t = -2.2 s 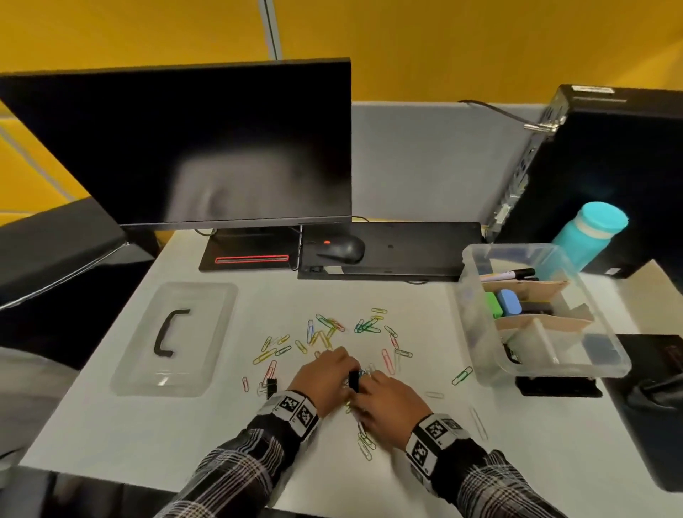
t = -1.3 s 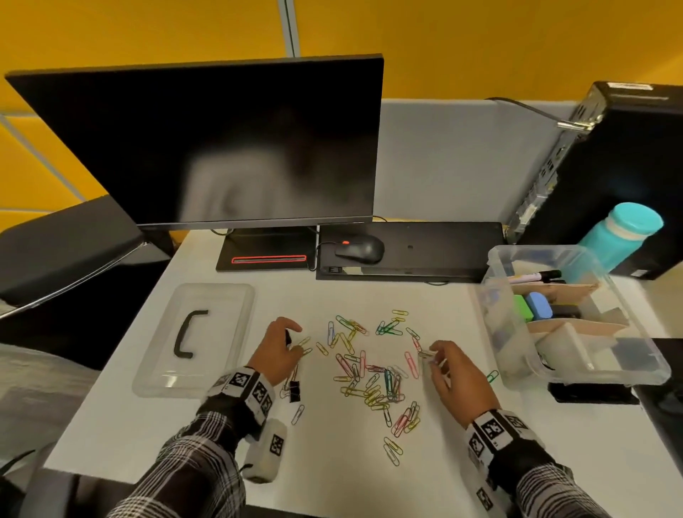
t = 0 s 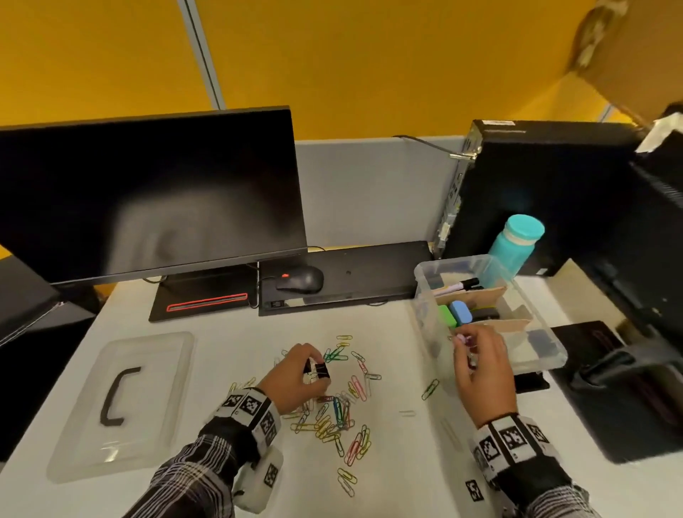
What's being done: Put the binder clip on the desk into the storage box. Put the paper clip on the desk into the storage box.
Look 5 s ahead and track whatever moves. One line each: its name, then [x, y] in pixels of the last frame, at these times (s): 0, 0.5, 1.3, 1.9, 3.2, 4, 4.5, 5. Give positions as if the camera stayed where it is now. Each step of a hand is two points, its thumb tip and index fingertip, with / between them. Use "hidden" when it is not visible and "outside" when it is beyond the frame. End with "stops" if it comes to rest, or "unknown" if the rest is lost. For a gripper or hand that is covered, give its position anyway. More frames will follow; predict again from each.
black binder clip: [308, 367] [404, 362] hidden hidden hidden hidden hidden hidden
black binder clip: [321, 371] [417, 365] hidden hidden hidden hidden hidden hidden
pile of coloured paper clips: [336, 411] [336, 411] [336, 411] [336, 411] [310, 398] [303, 389] [310, 386] [314, 383]
left hand: [329, 378]/[322, 362] [423, 377]/[418, 356] [411, 338]/[415, 337] [357, 493]/[344, 469] [295, 409]/[298, 399] [268, 396]/[269, 372] [281, 375]/[293, 348] [311, 397]/[308, 357]
right hand: [456, 340]/[455, 334] [521, 339]/[527, 318] [477, 353]/[464, 323] [435, 430]/[422, 410] [345, 411]/[366, 372] [344, 396]/[360, 352] [321, 369]/[344, 339] [325, 420]/[331, 359]

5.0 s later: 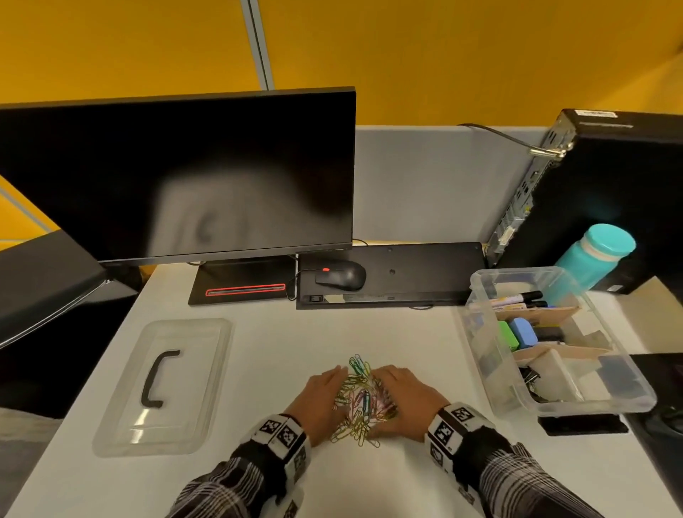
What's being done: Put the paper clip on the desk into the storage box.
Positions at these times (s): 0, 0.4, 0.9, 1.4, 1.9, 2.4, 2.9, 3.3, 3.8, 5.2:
pile of coloured paper clips: [361, 401] [353, 402] [357, 398] [368, 404] [437, 419] [437, 419] [437, 419] [437, 419] [437, 419] [370, 400]
bunch of coloured paper clips: hidden hidden hidden [345, 382] [375, 370] [381, 381] [375, 380] [529, 355] hidden hidden
left hand: [348, 403]/[346, 359] [350, 437]/[344, 370] [336, 391]/[343, 382] [346, 379]/[352, 370] [379, 372]/[379, 365] [388, 385]/[386, 373] [381, 386]/[380, 375] [530, 358]/[530, 347] [605, 361]/[594, 356] [347, 389]/[363, 356]
right hand: [364, 432]/[370, 365] [360, 430]/[365, 367] [394, 399]/[381, 386] [403, 379]/[393, 378] [534, 345]/[530, 336] [574, 369]/[548, 355] [614, 358]/[608, 350] [640, 378]/[622, 364] [653, 378]/[621, 365] [366, 418]/[417, 383]

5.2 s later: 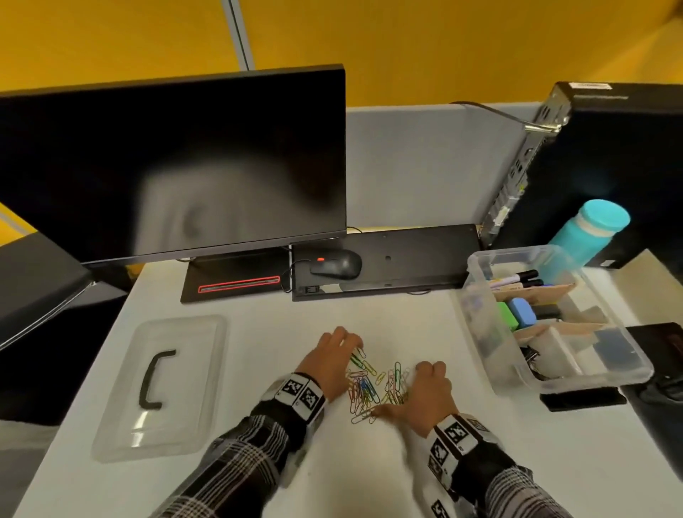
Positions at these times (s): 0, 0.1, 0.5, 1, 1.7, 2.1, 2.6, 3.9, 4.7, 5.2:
pile of coloured paper clips: [374, 389] [372, 389] [369, 381] [373, 389] [371, 387] [382, 385] [480, 360] [583, 361] hidden hidden
left hand: [348, 378]/[363, 344] [338, 387]/[367, 338] [358, 379]/[374, 362] [362, 376]/[360, 371] [363, 386]/[364, 372] [373, 374]/[375, 366] [462, 347]/[463, 341] [566, 315]/[580, 324] [337, 396]/[340, 365] [341, 383]/[344, 373]
right hand: [370, 406]/[418, 368] [369, 412]/[424, 372] [367, 396]/[384, 368] [379, 393]/[389, 375] [384, 389]/[380, 381] [391, 385]/[391, 389] [474, 367]/[474, 369] [621, 343]/[607, 335] [402, 419]/[415, 383] [416, 392]/[413, 390]

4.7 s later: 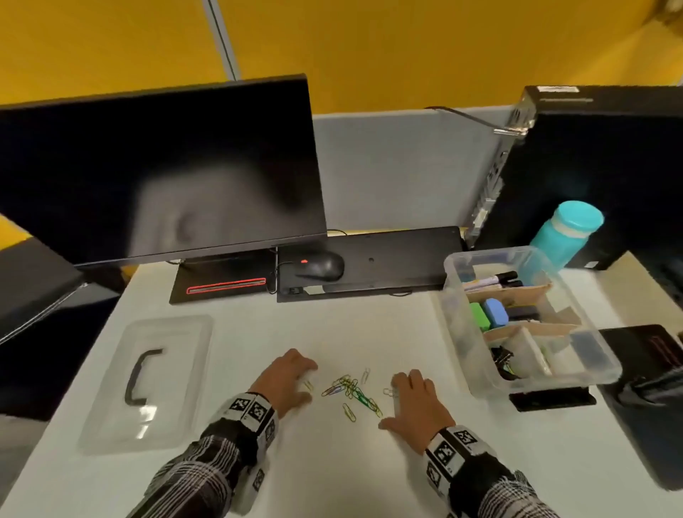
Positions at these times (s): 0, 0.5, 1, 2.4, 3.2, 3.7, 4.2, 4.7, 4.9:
left hand: [314, 395]/[319, 365] [319, 382]/[323, 372] [311, 382]/[318, 374] [341, 376]/[339, 372] [315, 356]/[322, 358] [330, 364]/[317, 372] [323, 375]/[320, 381] [327, 363]/[324, 367] [362, 404]/[343, 374]
right hand: [378, 418]/[392, 383] [392, 392]/[391, 390] [376, 389]/[383, 390] [355, 389]/[371, 390] [382, 377]/[386, 384] [370, 384]/[381, 399] [371, 401]/[376, 409] [380, 356]/[374, 368] [370, 372]/[368, 369]

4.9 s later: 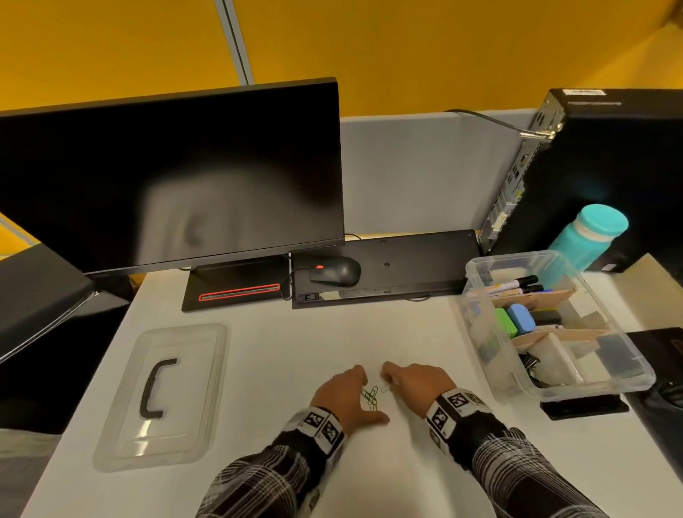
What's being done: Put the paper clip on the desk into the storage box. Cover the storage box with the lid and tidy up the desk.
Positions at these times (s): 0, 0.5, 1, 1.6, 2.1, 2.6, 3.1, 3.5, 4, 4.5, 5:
small bunch of paper clips: [370, 397] [375, 395] [353, 394] [378, 341] [423, 363] hidden hidden hidden hidden hidden hidden
clear lid with black handle: [162, 393] [162, 393] [162, 393] [162, 393] [162, 393] [162, 393] [162, 393] [162, 393] [173, 388] [178, 389] [266, 343]
left hand: [387, 413]/[365, 382] [371, 389]/[364, 384] [350, 394]/[345, 398] [373, 347]/[371, 351] [418, 369]/[415, 371] [602, 338]/[594, 327] [611, 334]/[621, 332] [338, 307]/[331, 290] [181, 379]/[151, 374] [146, 375]/[115, 391] [221, 321]/[230, 326]
right hand: [393, 380]/[390, 377] [412, 375]/[417, 386] [400, 378]/[391, 388] [606, 296]/[602, 319] [629, 346]/[633, 332] [641, 348]/[620, 343] [628, 354]/[619, 345] [570, 321]/[582, 301] [294, 384]/[287, 370] [208, 403]/[214, 368] [308, 356]/[321, 324]

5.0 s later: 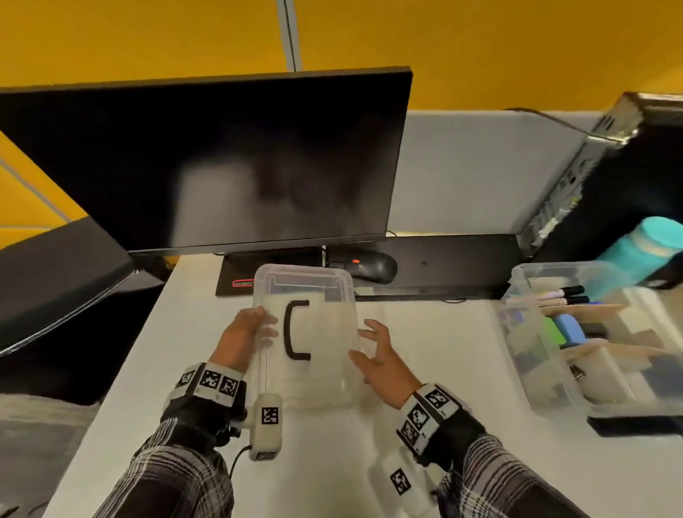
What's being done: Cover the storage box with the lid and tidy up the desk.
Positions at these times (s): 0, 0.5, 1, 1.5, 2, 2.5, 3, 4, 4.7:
clear lid with black handle: [304, 334] [490, 293] [595, 329] [587, 339] [506, 335] [496, 312] stops
clear storage box with dividers: [592, 342] [592, 342] [592, 342] [569, 354] [493, 349] [486, 326] stops
left hand: [261, 309]/[269, 314] [433, 272]/[423, 251] [541, 300]/[511, 273] [533, 300]/[506, 279] [451, 300]/[418, 322] [450, 304]/[406, 304] [489, 314]/[417, 274] [487, 315]/[424, 276] [488, 314]/[422, 278]
right hand: [347, 351]/[360, 319] [573, 292]/[564, 273] outside/[680, 335] [673, 350]/[654, 335] [563, 335]/[581, 301] [535, 303]/[567, 280] [533, 304]/[566, 279] [533, 298]/[580, 300] [521, 312]/[556, 271]

